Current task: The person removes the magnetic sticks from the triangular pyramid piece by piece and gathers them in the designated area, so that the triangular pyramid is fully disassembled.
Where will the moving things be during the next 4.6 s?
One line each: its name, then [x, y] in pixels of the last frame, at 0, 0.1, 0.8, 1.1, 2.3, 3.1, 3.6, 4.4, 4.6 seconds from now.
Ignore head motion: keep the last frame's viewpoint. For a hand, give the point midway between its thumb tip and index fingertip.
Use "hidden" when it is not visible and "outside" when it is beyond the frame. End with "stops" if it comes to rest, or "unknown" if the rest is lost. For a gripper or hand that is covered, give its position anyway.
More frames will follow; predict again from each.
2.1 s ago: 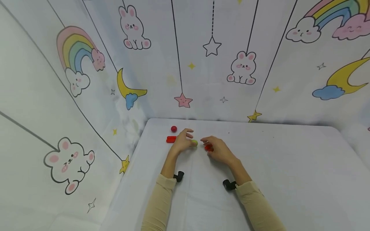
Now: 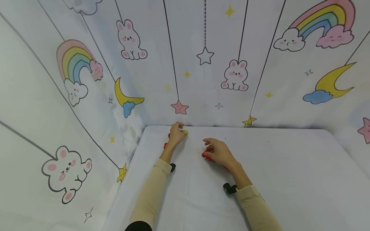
red magnetic stick: hidden hidden [228, 168] [227, 168] [221, 170] [212, 164] stops
left hand: [186, 130] [186, 130] [186, 131] [186, 131] [184, 133] [204, 145] [209, 155] stops
right hand: [205, 148] [205, 148] [212, 147] [216, 150] [216, 154] stops

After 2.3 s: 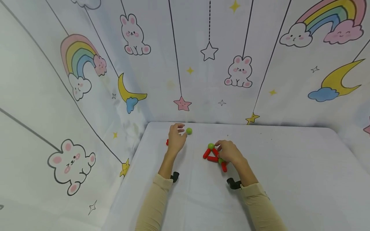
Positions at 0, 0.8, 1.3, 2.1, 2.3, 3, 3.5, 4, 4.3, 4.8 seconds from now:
red magnetic stick: [224, 167] [214, 161] [214, 161] [214, 159] [213, 160] [211, 157] [211, 157] [204, 155] [193, 149] [177, 145]
left hand: [187, 130] [207, 142] [212, 152] [214, 154] [212, 154] [212, 153] [212, 153] [202, 148] [192, 143] [174, 140]

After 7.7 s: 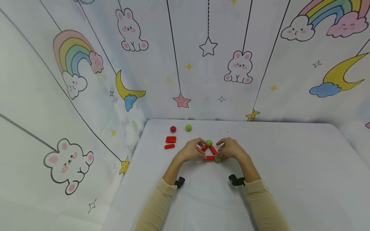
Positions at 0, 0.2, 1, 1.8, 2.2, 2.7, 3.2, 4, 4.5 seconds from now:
red magnetic stick: [209, 158] [209, 157] [209, 158] [196, 151] [185, 148] [176, 147] [170, 149] stops
left hand: [208, 151] [209, 152] [209, 153] [195, 145] [183, 142] [173, 142] [168, 143] stops

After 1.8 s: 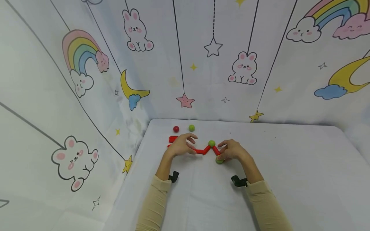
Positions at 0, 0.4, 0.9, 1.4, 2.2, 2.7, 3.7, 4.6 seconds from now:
green magnetic ball: [219, 160] [219, 160] [219, 160] [219, 160] [219, 160] [220, 160] [213, 137] [206, 129]
red magnetic stick: [199, 151] [188, 148] [179, 147] [173, 148] stops
left hand: [198, 146] [187, 142] [176, 141] [171, 143] [169, 143] [169, 141] [172, 138] [173, 139]
right hand: [219, 154] [219, 154] [219, 154] [219, 154] [219, 154] [220, 153] [213, 135] [205, 127]

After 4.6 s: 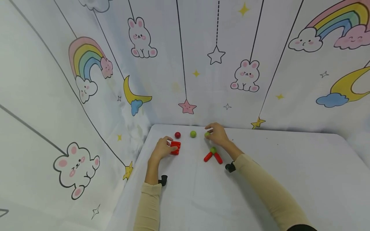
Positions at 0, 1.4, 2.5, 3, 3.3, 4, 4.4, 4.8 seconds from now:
green magnetic ball: [213, 150] [213, 150] [214, 152] [216, 158] [216, 160] stops
red magnetic stick: [219, 158] [219, 158] [218, 161] [217, 169] [215, 170] stops
left hand: [175, 144] [177, 144] [180, 145] [186, 146] [194, 149] [205, 156] stops
right hand: [207, 133] [205, 131] [215, 150] [218, 152] [217, 154] stops

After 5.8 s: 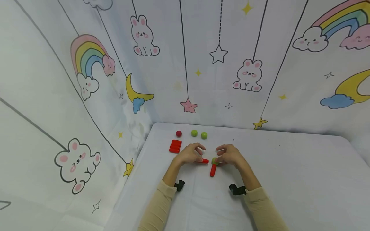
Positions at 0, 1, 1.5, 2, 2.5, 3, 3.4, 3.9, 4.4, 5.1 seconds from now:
red magnetic stick: [204, 161] [184, 154] [180, 153] [176, 153] stops
red magnetic stick: [213, 171] [212, 171] [213, 171] [213, 171] [212, 171] [212, 170] [211, 170] [208, 168] [206, 164] [207, 164]
left hand: [205, 155] [184, 148] [180, 148] [176, 148] [173, 148] [172, 148] [174, 145] [191, 146] [204, 155] [208, 160]

